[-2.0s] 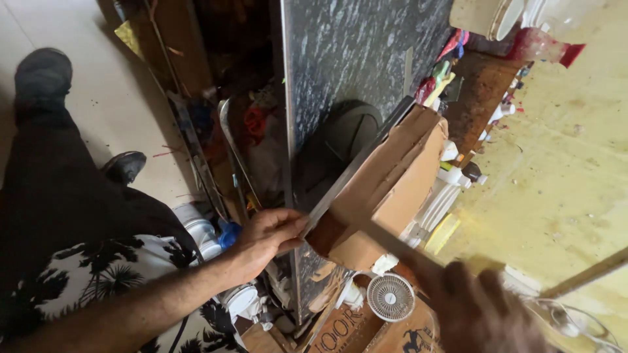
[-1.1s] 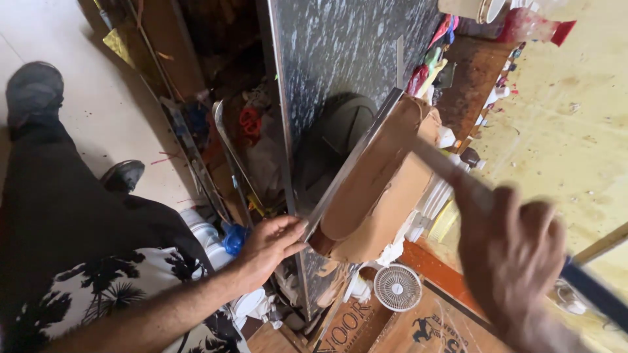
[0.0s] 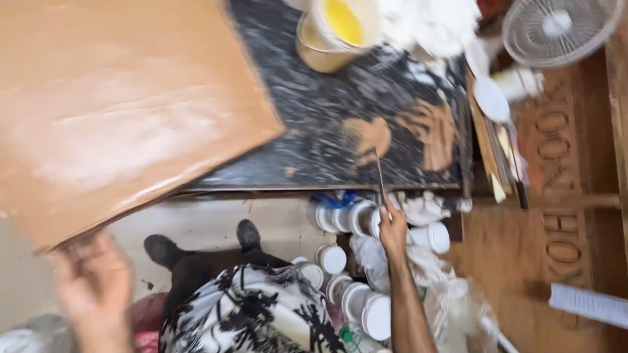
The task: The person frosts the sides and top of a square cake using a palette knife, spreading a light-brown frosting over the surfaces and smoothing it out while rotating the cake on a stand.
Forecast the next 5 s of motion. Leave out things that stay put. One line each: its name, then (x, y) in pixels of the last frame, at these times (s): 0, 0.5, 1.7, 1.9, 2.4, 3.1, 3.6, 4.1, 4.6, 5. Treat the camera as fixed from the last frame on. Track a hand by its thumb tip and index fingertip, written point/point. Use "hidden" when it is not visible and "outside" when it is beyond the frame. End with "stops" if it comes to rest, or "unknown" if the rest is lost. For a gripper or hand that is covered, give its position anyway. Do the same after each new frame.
square cake with light-brown frosting on a board: (113, 108) (162, 122) (80, 135) (61, 145) (46, 144) (17, 136) (133, 157) (240, 143) (205, 137) (193, 133)
dark round cake turntable: hidden hidden (24, 145) (12, 154) (12, 154) hidden hidden hidden hidden hidden
blue-handled palette knife: (380, 178) (388, 181) (163, 161) (130, 120) (109, 154) (235, 217) (427, 198) (444, 212) (441, 193) (351, 224)
left hand: (49, 252)/(59, 236) (86, 249)/(96, 239) (85, 217)/(95, 211) (75, 216)/(88, 213) (56, 207)/(82, 202) outside (90, 271)/(109, 232) (253, 261)/(233, 222) (222, 274)/(185, 244) (237, 267)/(201, 233)
right hand: (382, 211)/(385, 196) (396, 206)/(392, 192) (137, 169)/(97, 174) (55, 130)/(49, 139) (8, 200)/(8, 175) (226, 231)/(197, 219) (440, 231)/(431, 211) (433, 243)/(437, 232) (432, 220)/(435, 211) (368, 250)/(364, 229)

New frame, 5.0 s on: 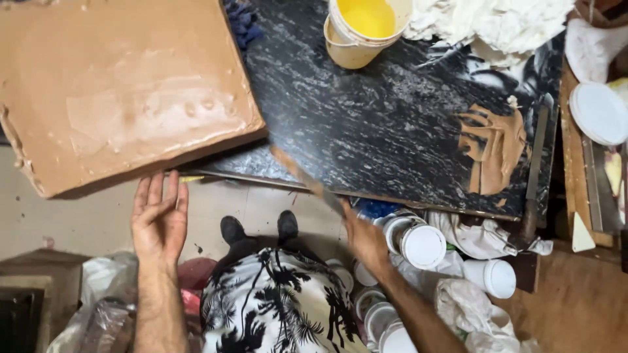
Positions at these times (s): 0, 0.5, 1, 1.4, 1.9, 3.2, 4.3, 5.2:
square cake with light-brown frosting on a board: (128, 83) (121, 92) (132, 101) (150, 101) (73, 56) (63, 67) (55, 36) (55, 36)
blue-handled palette knife: (316, 188) (419, 146) (427, 163) stops
crumpled blue rag: (238, 22) (238, 22) (238, 22) (238, 22) (238, 22) (238, 22) (238, 22) (247, 173)
left hand: (167, 201)/(149, 171) (175, 218)/(162, 195) (123, 149)/(87, 121) (120, 123)/(100, 96) (57, 132)/(40, 117) (33, 189)/(45, 155) (235, 97)/(220, 73) (244, 188)/(227, 147)
right hand: (347, 222)/(347, 199) (413, 183)/(429, 182) (199, 163)/(189, 157) (204, 162)/(199, 161) (138, 119)/(134, 105) (149, 135)/(142, 134) (379, 169)/(418, 178) (247, 161)/(224, 157)

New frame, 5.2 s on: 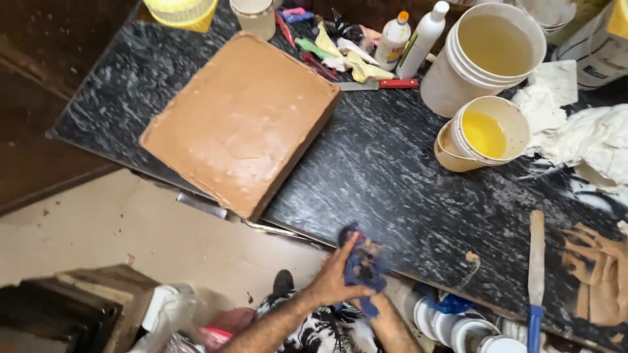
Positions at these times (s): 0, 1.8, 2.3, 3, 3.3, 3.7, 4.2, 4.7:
square cake with light-brown frosting on a board: (240, 125) (240, 125) (240, 125) (240, 125) (240, 125) (229, 140) (222, 138) (223, 133)
long black-handled palette knife: hidden outside (399, 245) (386, 258) (407, 247) (346, 173) (313, 153) (213, 220)
crumpled blue rag: (363, 265) (442, 232) (462, 316) (81, 218) (25, 128) outside stops
left hand: (365, 281)/(353, 237) (447, 277)/(411, 250) (433, 298)/(417, 268) (97, 209)/(83, 209) (37, 149)/outside (170, 222)/(171, 187) (158, 225)/(161, 186) (184, 235)/(178, 195)
right hand: (362, 251)/(338, 242) outside (411, 337)/(408, 343) (331, 307)/(328, 287) (369, 320)/(383, 291) (346, 234)/(355, 206) (329, 209)/(325, 184) (262, 264)/(249, 237)

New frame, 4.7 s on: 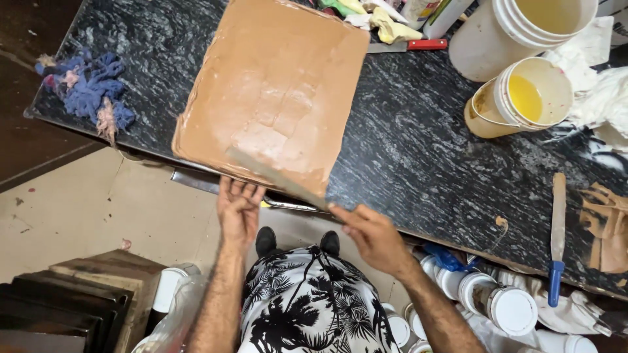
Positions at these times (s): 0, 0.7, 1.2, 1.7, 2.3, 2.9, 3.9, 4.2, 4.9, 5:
square cake with light-brown frosting on a board: (273, 96) (277, 86) (265, 84) (302, 88) (260, 88) (270, 92) (267, 95) (269, 90) (294, 102) (294, 106)
dark round cake turntable: hidden (242, 138) (270, 149) (295, 159) hidden hidden hidden hidden hidden hidden
long black-handled palette knife: (292, 186) (380, 134) (310, 164) (492, 236) (426, 141) (316, 136) (362, 128) (304, 161) (484, 226) (475, 223)
left hand: (251, 202)/(235, 163) (266, 214)/(269, 175) (296, 213)/(289, 185) (234, 182)/(228, 145) (259, 218)/(253, 177) (255, 218)/(252, 177) (259, 209)/(265, 177) (284, 210)/(281, 174) (237, 202)/(236, 183) (216, 202)/(223, 194)
right hand: (344, 226)/(332, 201) (399, 190)/(395, 166) (355, 219)/(350, 196) (471, 279)/(486, 255) (423, 203)/(433, 179) (355, 188)/(344, 166) (387, 184)/(382, 159) (347, 209)/(337, 185) (456, 275)/(474, 248) (447, 275)/(462, 249)

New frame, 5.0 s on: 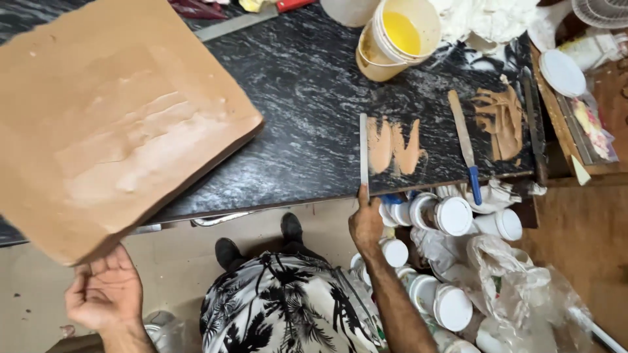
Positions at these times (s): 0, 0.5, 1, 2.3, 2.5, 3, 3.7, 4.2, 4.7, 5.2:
square cake with light-brown frosting on a board: (118, 126) (68, 144) (62, 153) (54, 147) (51, 145) (53, 140) (59, 138) (48, 133) stops
long black-handled palette knife: (364, 160) (264, 72) (115, 44) (256, 125) (341, 141) (253, 77) (122, 119) (96, 248) (200, 81) (147, 228)
left hand: (77, 278)/(82, 264) outside/(47, 244) (9, 298)/(44, 246) (4, 297)/(46, 243) outside/(40, 240) (0, 286)/(41, 234) (11, 288)/(49, 239) outside/(63, 231) outside/(52, 236) (69, 273)/(94, 234)
right hand: (361, 214)/(364, 187) (293, 144)/(289, 110) (193, 85)/(173, 63) (296, 201)/(292, 172) (354, 193)/(354, 165) (282, 143)/(278, 112) (208, 152)/(184, 136) (192, 247)/(162, 234) (251, 126)/(237, 105) (229, 229)/(201, 221)

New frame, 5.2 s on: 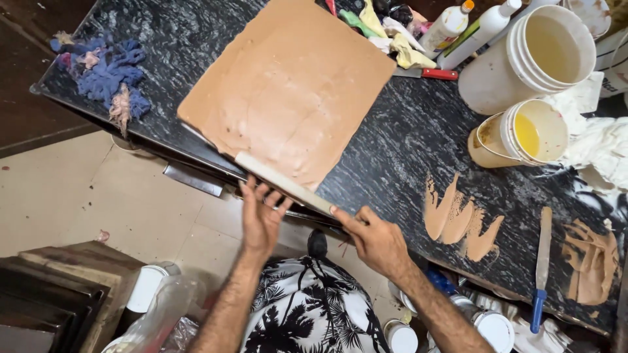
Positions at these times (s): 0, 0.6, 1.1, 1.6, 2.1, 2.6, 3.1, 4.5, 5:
long black-handled palette knife: (296, 190) (396, 150) (310, 180) (415, 118) (382, 80) (271, 115) (391, 97) (302, 186) (401, 149)
left hand: (240, 188)/(254, 172) (194, 183)/(248, 168) (251, 192)/(284, 178) (178, 181)/(232, 164) (188, 175)/(232, 161) (208, 181)/(244, 162) (209, 181)/(244, 164) (248, 193)/(259, 173) (201, 188)/(254, 174)
right hand: (348, 229)/(335, 210) (410, 206)/(412, 185) (350, 227)/(341, 205) (423, 176)/(428, 152) (400, 127)/(400, 107) (315, 161)/(301, 139) (407, 150)/(408, 128) (350, 221)/(338, 201) (414, 204)/(417, 183)

